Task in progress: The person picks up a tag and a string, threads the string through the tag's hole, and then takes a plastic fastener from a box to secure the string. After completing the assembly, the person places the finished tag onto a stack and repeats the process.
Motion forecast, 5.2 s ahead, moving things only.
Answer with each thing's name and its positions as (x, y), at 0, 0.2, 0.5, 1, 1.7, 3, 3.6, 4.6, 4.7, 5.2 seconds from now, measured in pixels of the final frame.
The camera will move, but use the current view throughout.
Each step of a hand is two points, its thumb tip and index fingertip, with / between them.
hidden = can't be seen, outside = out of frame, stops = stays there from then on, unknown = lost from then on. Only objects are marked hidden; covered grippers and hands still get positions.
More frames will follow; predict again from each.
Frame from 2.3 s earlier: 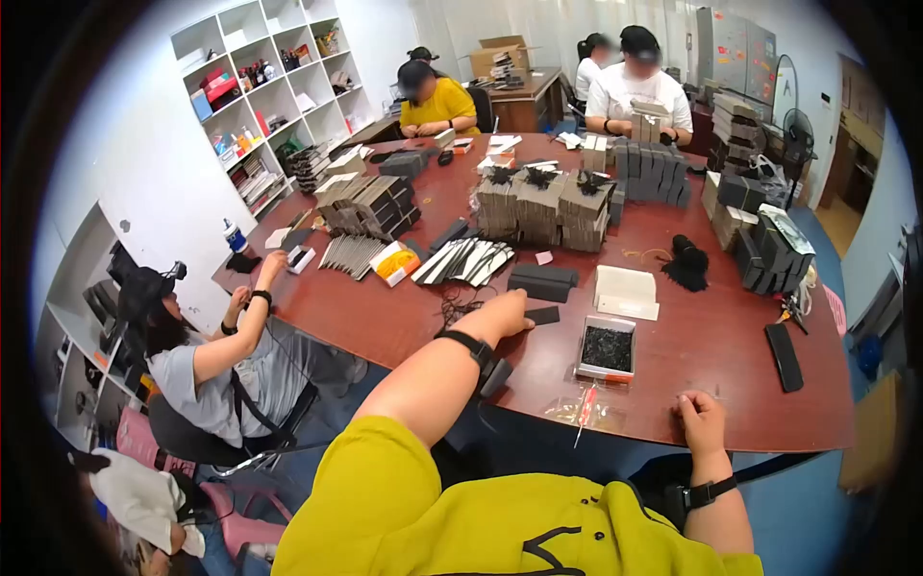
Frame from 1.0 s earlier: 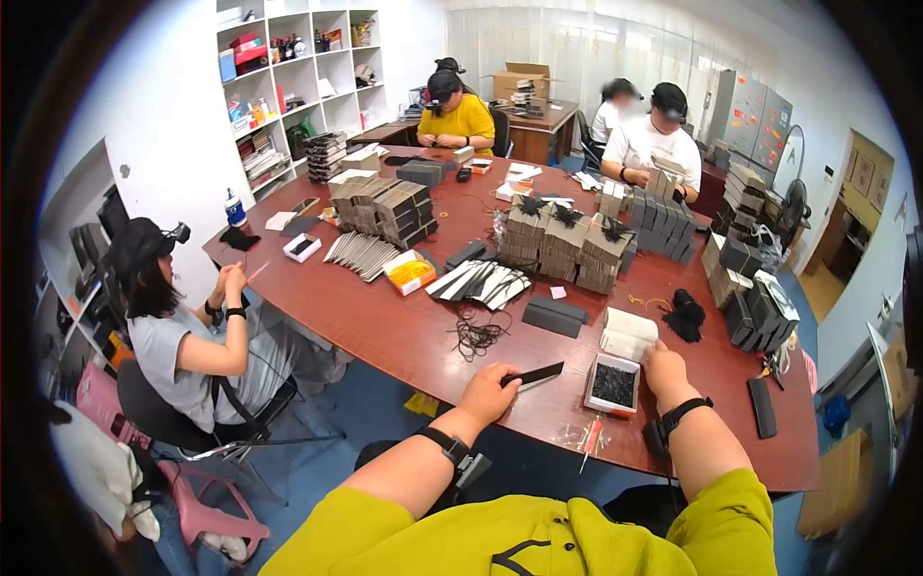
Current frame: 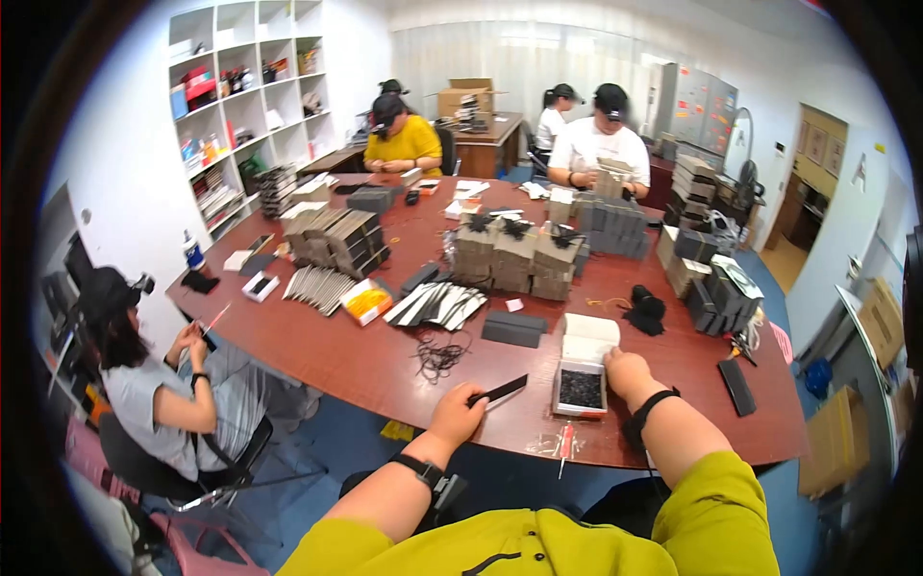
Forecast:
black paper tag: (499, 390) (502, 390) (502, 392) (486, 367) (548, 491) hidden hidden hidden hidden hidden
translucent beige tag: hidden hidden hidden hidden (592, 461) (559, 479) (563, 469) stops
black string: hidden hidden hidden hidden hidden hidden hidden hidden (434, 312) (510, 360)
left hand: (486, 400)/(482, 396) (485, 401)/(482, 396) (487, 402)/(483, 395) (472, 385)/(468, 388) (555, 483)/(550, 480) (555, 470)/(542, 474) (555, 468)/(544, 472) (434, 308)/(425, 314) (434, 279)/(432, 288) (503, 344)/(500, 351)
right hand: (613, 367)/(611, 360) (611, 365)/(612, 360) (609, 365)/(609, 356) (619, 359)/(616, 356) (601, 475)/(604, 473) (577, 507)/(580, 507) (621, 444)/(622, 449) (640, 425)/(641, 433) stops

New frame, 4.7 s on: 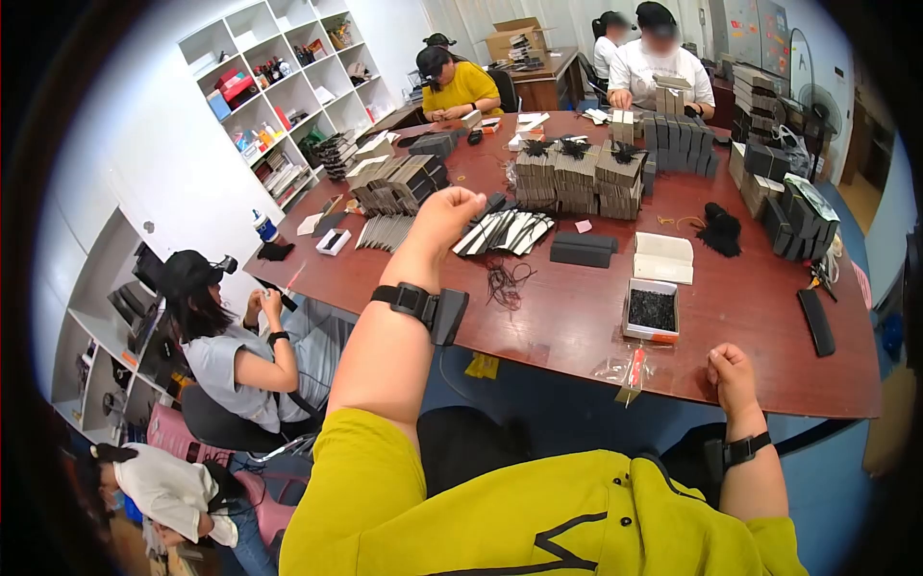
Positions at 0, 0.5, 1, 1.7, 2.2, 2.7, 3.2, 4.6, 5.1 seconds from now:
black string: (487, 230) (571, 276) (591, 332) (544, 336) (546, 337) (546, 337) (548, 336) (555, 334) (601, 331)
left hand: (483, 198)/(483, 207) (562, 259)/(560, 266) (580, 335)/(575, 327) (613, 317)/(611, 313) (634, 302)/(633, 299) (637, 312)/(635, 309) (638, 315)/(635, 314) (620, 309)/(625, 315) (631, 322)/(636, 326)
right hand: (713, 351)/(714, 362) (713, 352)/(713, 362) (680, 326)/(683, 322) (656, 304)/(656, 299) (647, 310)/(648, 295) (642, 315)/(642, 302) (646, 316)/(645, 302) (646, 339)/(648, 335) (635, 342)/(634, 335)

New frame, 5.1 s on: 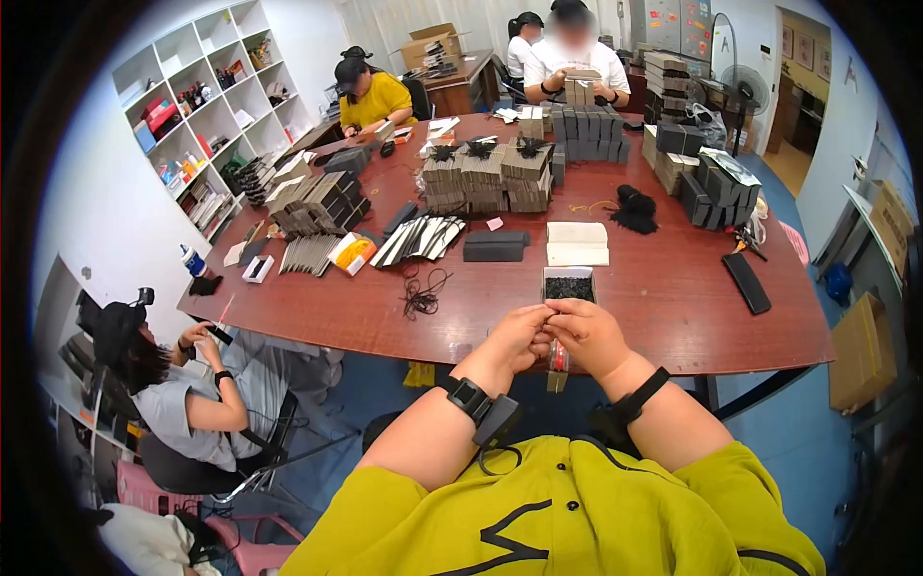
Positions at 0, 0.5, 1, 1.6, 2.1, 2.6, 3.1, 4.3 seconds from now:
black string: (518, 323) (561, 314) (545, 312) (565, 344) (559, 334) (549, 338) stops
left hand: (547, 310)/(553, 313) (547, 318)/(555, 315) (496, 309)/(500, 307) (547, 336)/(552, 312) (556, 332)/(556, 327) (540, 328)/(538, 326) (542, 353)/(545, 337) (535, 341)/(545, 353)
right hand: (553, 328)/(550, 322) (573, 299)/(574, 299) (597, 298)/(600, 293) (571, 321)/(569, 299) (562, 323)/(558, 310) (557, 338)/(553, 341) (557, 346)/(558, 348) (568, 339)/(564, 342)

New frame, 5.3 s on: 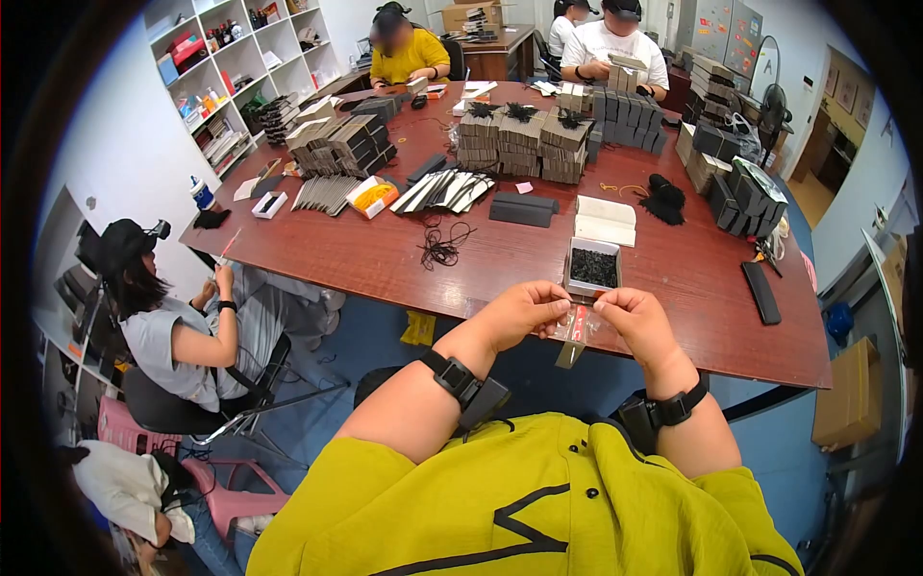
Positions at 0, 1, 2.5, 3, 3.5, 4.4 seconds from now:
black string: (580, 304) (575, 317) (569, 321) (580, 282) (584, 282) hidden
left hand: (567, 303)/(568, 307) (571, 328)/(584, 294) (564, 324)/(559, 325) (565, 277)/(574, 279) (584, 293)/(581, 286) (582, 338)/(597, 328)

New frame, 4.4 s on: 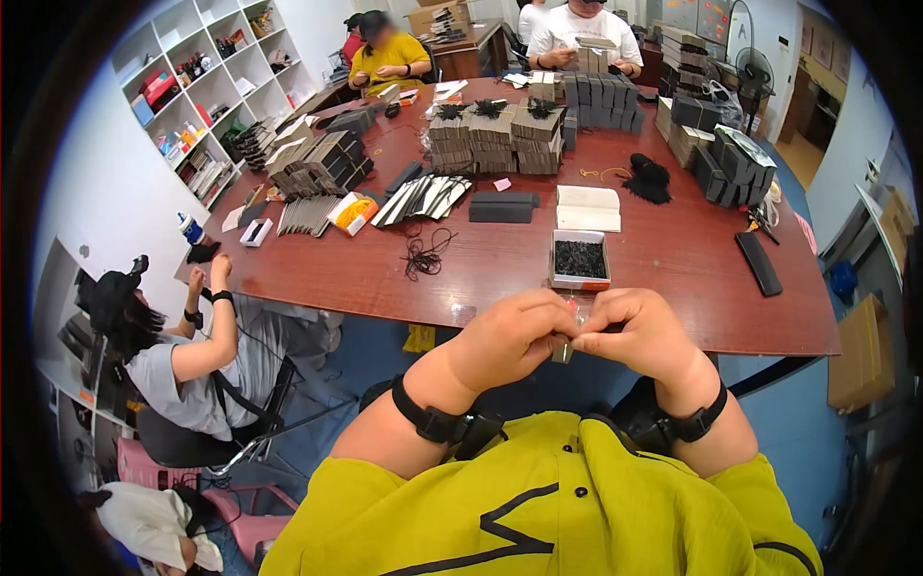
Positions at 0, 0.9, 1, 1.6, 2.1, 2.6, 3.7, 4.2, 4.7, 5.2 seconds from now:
left hand: (562, 339)/(575, 328) (568, 316)/(564, 305) (566, 316)/(564, 306) (554, 319)/(548, 302) (559, 319)/(557, 305) (559, 312)/(561, 319) (554, 335)/(552, 337) (565, 331)/(564, 302) (560, 322)/(560, 310) (555, 326)/(556, 312)
right hand: (583, 347)/(583, 340) (582, 307)/(578, 306) (580, 305)/(576, 305) (580, 301)/(576, 308) (581, 300)/(577, 307) (584, 302)/(576, 308) (578, 323)/(576, 314) stops

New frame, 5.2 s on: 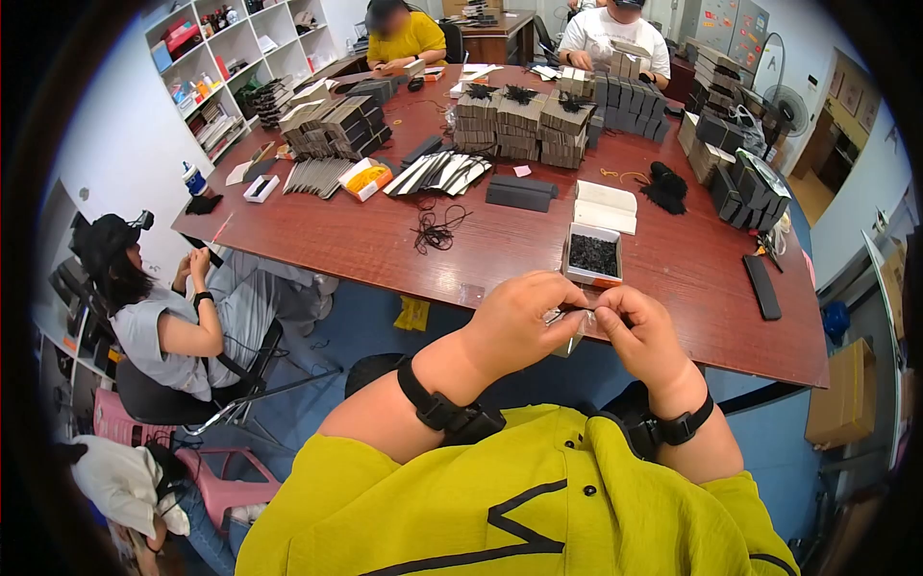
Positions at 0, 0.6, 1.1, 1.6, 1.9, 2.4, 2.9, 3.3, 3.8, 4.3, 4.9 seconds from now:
black string: (587, 308) (592, 307) (590, 308) (591, 309) (594, 315) (600, 321) (570, 337) (567, 352) (566, 354) (566, 354) (562, 344)
left hand: (576, 316)/(579, 302) (571, 314)/(574, 301) (571, 313)/(575, 303) (572, 305)/(578, 303) (573, 301)/(581, 305) (598, 340)/(601, 316) (552, 330)/(548, 334) (559, 350)/(550, 346) (559, 355)/(555, 356) unknown
right hand: (602, 311)/(601, 309) (610, 307)/(611, 310) (597, 318)/(593, 311) (605, 320)/(603, 323) (610, 327)/(609, 334) (604, 327)/(604, 330) (588, 356)/(587, 359) (576, 356)/(576, 360) (573, 357)/(574, 363) (574, 355)/(571, 359) (578, 347)/(585, 347)

